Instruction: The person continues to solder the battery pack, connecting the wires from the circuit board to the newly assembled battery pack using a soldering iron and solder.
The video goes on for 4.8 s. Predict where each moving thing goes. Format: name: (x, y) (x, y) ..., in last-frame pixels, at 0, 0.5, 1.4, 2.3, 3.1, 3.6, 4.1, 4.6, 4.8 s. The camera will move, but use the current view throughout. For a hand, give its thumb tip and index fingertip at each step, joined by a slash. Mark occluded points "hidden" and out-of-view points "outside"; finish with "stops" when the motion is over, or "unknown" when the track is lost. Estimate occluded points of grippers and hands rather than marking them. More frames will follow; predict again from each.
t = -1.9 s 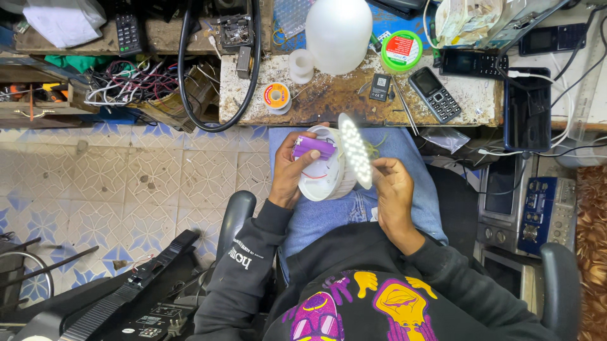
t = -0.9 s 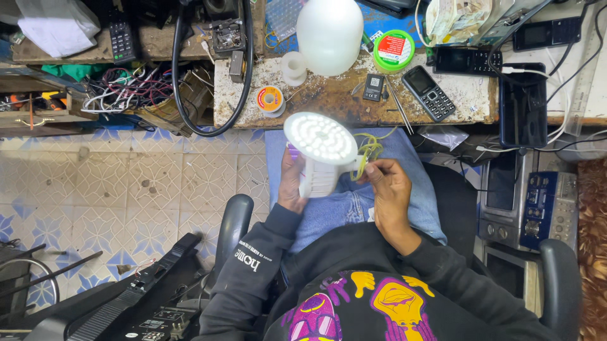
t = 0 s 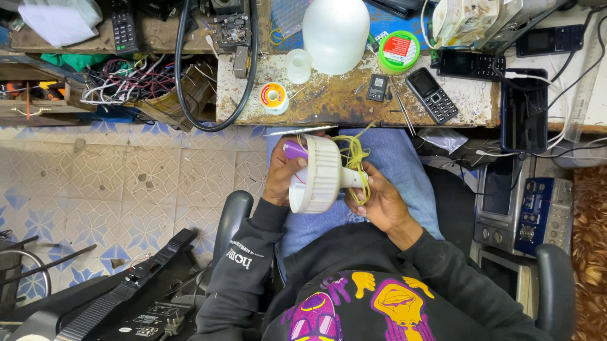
white ribbed bulb housing: (320, 175) (323, 198) (316, 190) (319, 184) stops
round LED board: (302, 130) (302, 148) (304, 142) (307, 138) stops
purple battery pack: (295, 151) (303, 172) (290, 159) (294, 155) stops
left hand: (307, 166)/(302, 150) (311, 181)/(305, 156) (307, 177)/(312, 166) (307, 171)/(314, 161) (308, 169)/(315, 158) stops
right hand: (368, 184)/(355, 177) (369, 191)/(355, 184) (375, 213)/(354, 194) (378, 206)/(357, 186) (380, 203)/(358, 184) stops

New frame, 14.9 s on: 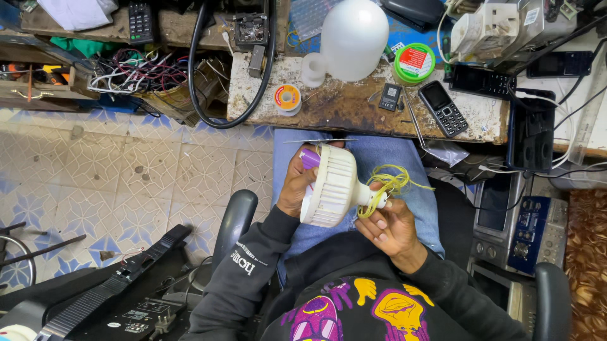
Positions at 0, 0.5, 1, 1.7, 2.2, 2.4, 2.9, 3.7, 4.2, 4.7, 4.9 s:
white ribbed bulb housing: (332, 187) (330, 186) (337, 189) (353, 202) (355, 175) (356, 174) (361, 179) stops
round LED board: (318, 141) (318, 141) (317, 141) (362, 158) (355, 132) stops
purple battery pack: (310, 158) (309, 158) (318, 163) (344, 175) (347, 157) stops
left hand: (324, 171)/(324, 158) (322, 172)/(324, 159) (325, 178)/(319, 160) (355, 188)/(358, 167) (293, 242)/(294, 232) (288, 279)/(293, 274) (302, 306)/(298, 299) (294, 291)/(293, 286) (290, 285)/(288, 283) (301, 304)/(295, 300) (304, 317)/(297, 315)
right hand: (386, 208)/(374, 188) (386, 209)/(373, 189) (377, 201)/(369, 198) (371, 200)/(369, 193) (363, 202)/(360, 196) (365, 204)/(361, 193) (372, 213)/(367, 205) (370, 232)/(364, 227) (370, 241)/(363, 237) stops

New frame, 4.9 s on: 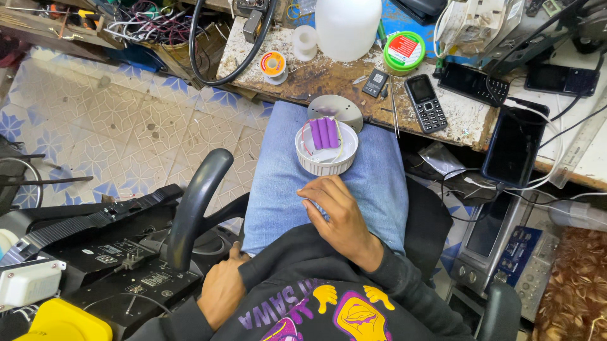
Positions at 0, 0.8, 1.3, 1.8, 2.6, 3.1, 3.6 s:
smartphone with reddish case: hidden (223, 208) (295, 167) (339, 148) hidden hidden hidden
left hand: (253, 279)/(247, 277) (200, 225)/(186, 258) (247, 192)/(258, 218) (293, 193)/(309, 187) unknown
right hand: (305, 204)/(300, 201) (307, 206)/(300, 201) (314, 202)/(311, 184) (331, 186)/(346, 151) (296, 210)/(273, 192) (290, 206)/(271, 199) (296, 209)/(277, 206)

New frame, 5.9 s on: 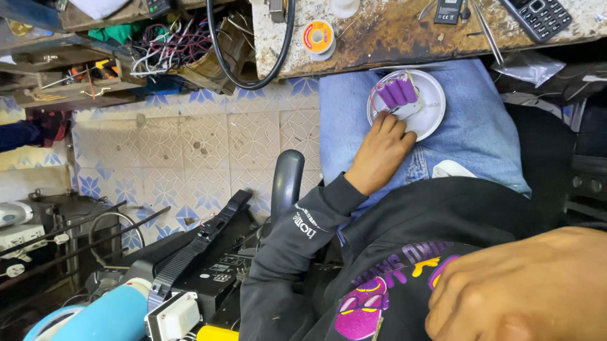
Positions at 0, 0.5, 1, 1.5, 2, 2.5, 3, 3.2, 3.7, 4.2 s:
white ribbed bulb housing: (410, 106) (413, 121) (412, 122) (410, 126) (409, 131) (409, 133) (412, 135) (413, 130) (410, 125) (408, 128)
round LED board: (398, 68) (398, 68) (398, 68) (402, 85) (396, 86) (399, 86) (404, 84) (402, 84) stops
purple battery pack: (396, 92) (391, 113) (392, 115) (397, 114) (392, 113) (393, 112) (400, 110) (402, 107) (397, 109) (395, 109)
left hand: (408, 144)/(407, 148) (414, 150)/(415, 154) (417, 153)/(415, 155) (426, 160)/(427, 145) (394, 153)/(410, 117) (391, 154)/(408, 125) (395, 149)/(419, 126) (391, 135)/(417, 120) (386, 114)/(386, 106) (396, 119)/(392, 106)
right hand: (469, 340)/(506, 339) (432, 325)/(466, 318) (456, 265)/(422, 260) (448, 126)/(438, 119) (440, 125)/(430, 118) (444, 130)/(442, 133) (445, 133)/(418, 120) (437, 132)/(421, 118) (445, 114)/(424, 116) (438, 89)/(439, 101)

